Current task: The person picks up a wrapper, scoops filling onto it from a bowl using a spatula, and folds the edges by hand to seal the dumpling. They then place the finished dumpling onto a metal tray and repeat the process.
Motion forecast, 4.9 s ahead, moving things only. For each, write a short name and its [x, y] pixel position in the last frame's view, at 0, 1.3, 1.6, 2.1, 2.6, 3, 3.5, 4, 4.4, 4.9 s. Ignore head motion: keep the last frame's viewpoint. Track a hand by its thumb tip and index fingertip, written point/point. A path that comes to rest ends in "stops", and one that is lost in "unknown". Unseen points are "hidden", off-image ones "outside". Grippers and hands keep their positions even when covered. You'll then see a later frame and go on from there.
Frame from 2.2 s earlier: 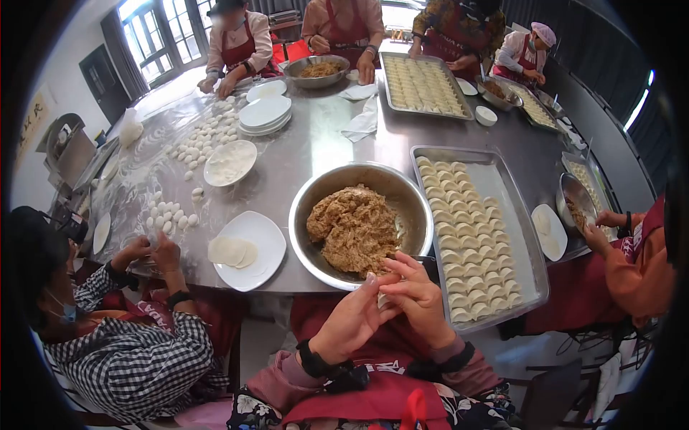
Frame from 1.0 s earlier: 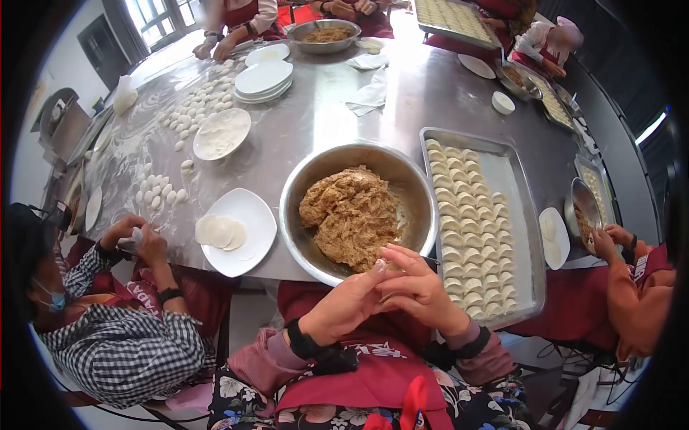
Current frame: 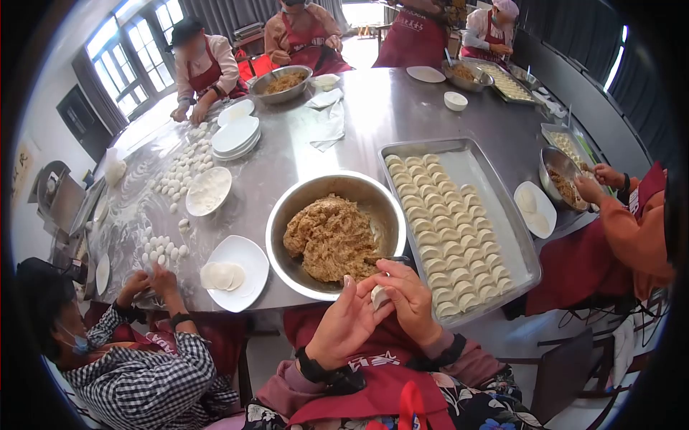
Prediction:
crescent dumpling: [379, 296] [471, 176] [463, 181] stops
dumpling wrapper: [220, 275] [220, 275] [220, 275] [220, 275] [220, 275] [220, 275] [220, 275] [230, 275] [234, 282] [231, 281]
flat metal spatula: [396, 258] [396, 258] [396, 258] [396, 258] [396, 258] [396, 258] [396, 258] [396, 258] [383, 258] [362, 259]
left hand: [344, 277]/[386, 278] [253, 279]/[272, 263] [259, 276]/[274, 263] [277, 267]/[289, 254] [264, 273]/[277, 264] [257, 274]/[271, 264] [210, 273]/[204, 266] [221, 266]/[223, 261] [226, 281]/[225, 278] [235, 288]/[229, 273]
right hand: [386, 292]/[380, 277] [473, 173]/[473, 169] [463, 179]/[461, 176] [465, 177]/[464, 170] [466, 179]/[468, 179] [467, 180]/[468, 179] [470, 201]/[468, 197] [428, 288]/[425, 279] [404, 272]/[407, 248] [373, 265]/[371, 257]

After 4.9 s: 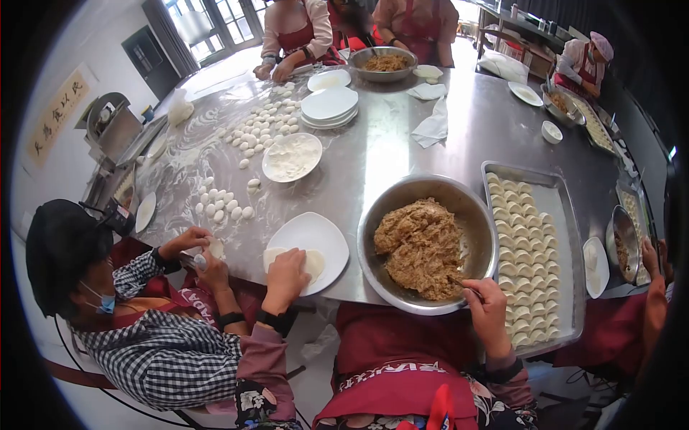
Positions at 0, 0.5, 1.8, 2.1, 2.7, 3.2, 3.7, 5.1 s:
dumpling wrapper: [301, 262] [302, 266] [340, 292] [354, 295] [422, 276] [415, 276] [394, 275] [405, 284]
flat metal spatula: [463, 284] [482, 276] [470, 275] [472, 274] [454, 290] [429, 302] [434, 290] [430, 300]
left hand: [305, 271]/[303, 254] [305, 277]/[302, 263] [331, 298]/[333, 279] [346, 295]/[352, 279] [392, 271]/[418, 260] [381, 273]/[412, 261] [362, 273]/[387, 258] [372, 279]/[398, 264]
right hand: [469, 291]/[468, 282] [497, 283]/[494, 278] [477, 279]/[474, 273] [485, 274]/[478, 269] [474, 324]/[471, 312] [448, 344]/[439, 328] [455, 327]/[449, 317] [457, 340]/[448, 329]

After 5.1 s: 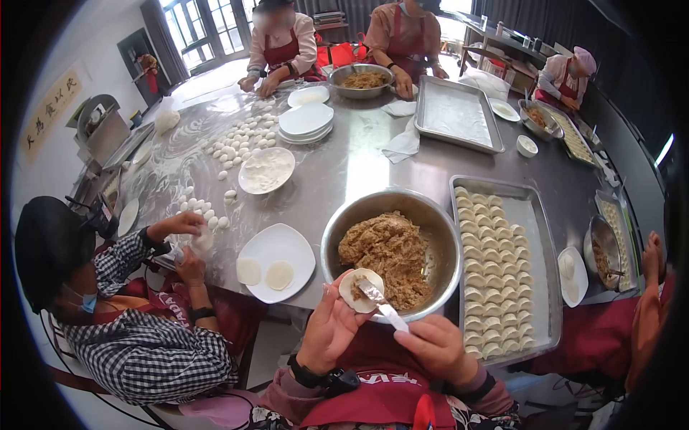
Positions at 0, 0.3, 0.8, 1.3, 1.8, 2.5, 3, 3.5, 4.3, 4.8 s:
dumpling wrapper: [361, 290] [355, 289] [341, 287] [362, 299] [389, 312] [398, 318] [390, 307] [392, 307] [392, 312] [390, 313]
flat metal spatula: [384, 306] [381, 313] [387, 302] [419, 306] [448, 305] stops
left hand: [328, 283]/[355, 272] [322, 282]/[350, 270] [313, 281]/[339, 269] [332, 288]/[360, 282] [365, 299]/[391, 294] [398, 327]/[401, 304] [390, 318]/[390, 290] [395, 319]/[395, 294] [395, 321]/[397, 301] [392, 321]/[397, 302]
right hand: [412, 345]/[400, 333] [406, 352]/[393, 342] [413, 338]/[405, 330] [433, 307]/[429, 299] [397, 336]/[393, 329] [402, 318]/[406, 313] [411, 313]/[412, 303] [408, 314]/[413, 308] [409, 311]/[413, 304] [402, 314]/[407, 309]

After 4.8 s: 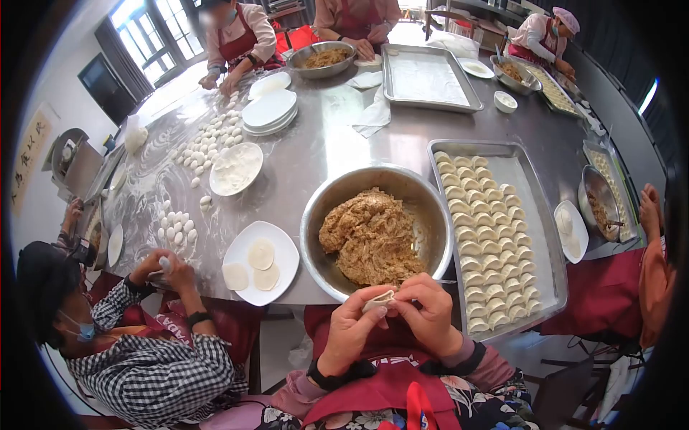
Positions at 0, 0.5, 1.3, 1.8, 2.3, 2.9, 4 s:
flat metal spatula: [445, 282] [445, 282] [445, 282] [445, 282] [445, 282] [445, 282] [422, 281]
left hand: [383, 309]/[386, 288] [373, 307]/[372, 282] [369, 309]/[367, 282] [382, 313]/[378, 285] [375, 308]/[374, 281] [377, 306]/[375, 279] [371, 299]/[371, 278]
right hand: [393, 301]/[396, 295] [389, 306]/[391, 299] [385, 302]/[388, 298] [388, 302]/[390, 295] [383, 304]/[388, 298] [383, 303]/[386, 296] [426, 285]/[427, 274]

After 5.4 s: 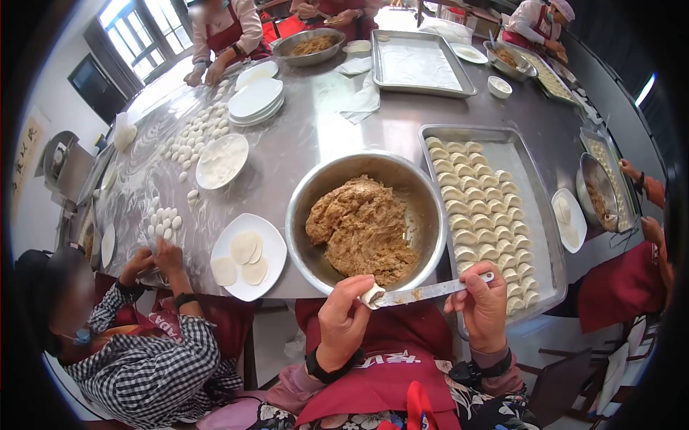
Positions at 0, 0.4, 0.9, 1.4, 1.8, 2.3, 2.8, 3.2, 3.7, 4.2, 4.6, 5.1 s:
dumpling wrapper: [372, 297] [372, 297] [360, 293] [359, 297] [370, 298] [372, 302] [376, 300] [372, 302] [387, 302] [380, 308] [388, 312] [391, 327]
flat metal spatula: [428, 291] [424, 291] [427, 275] [415, 266] [428, 265] stops
left hand: [368, 296]/[370, 282] [369, 300]/[371, 280] [360, 297]/[355, 274] [348, 294]/[359, 276] [367, 307]/[371, 281] [366, 302]/[371, 279] [371, 304]/[375, 285] [367, 302]/[372, 282] [379, 308]/[385, 282] [377, 313]/[381, 284] [382, 320]/[372, 281] [388, 321]/[394, 303]
right hand: [472, 276]/[468, 276] [467, 285]/[460, 283] [475, 272]/[468, 271] [438, 268]/[443, 250] [375, 308]/[380, 291] [380, 306]/[381, 299] [382, 301]/[385, 292] [378, 304]/[380, 299] [389, 303]/[393, 293] [381, 309]/[385, 302] [381, 321]/[373, 299] [386, 324]/[379, 318]

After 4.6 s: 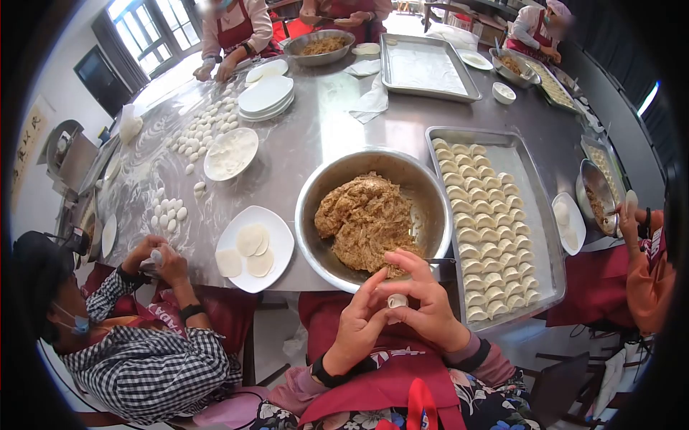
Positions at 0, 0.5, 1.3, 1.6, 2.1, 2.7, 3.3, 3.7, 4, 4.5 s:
dumpling wrapper: [397, 302] [401, 316] [408, 314] [416, 310] [428, 309] [419, 308] [420, 306] [421, 306] [429, 296] [430, 289]
left hand: [391, 310]/[382, 271] [397, 310]/[403, 294] [414, 324]/[410, 289] [394, 305]/[422, 288] [390, 288]/[431, 277] [405, 274]/[442, 278] [408, 275]/[434, 279] [411, 274]/[439, 281] [408, 271]/[440, 271] [393, 263]/[433, 261]
right hand: [391, 310]/[384, 288] [396, 313]/[390, 306] [411, 312]/[409, 296] [420, 304]/[420, 284] [439, 301]/[432, 282] [428, 301]/[421, 296] [415, 319]/[414, 311] [425, 311]/[424, 305] [434, 298]/[431, 292] [437, 281]/[430, 268]

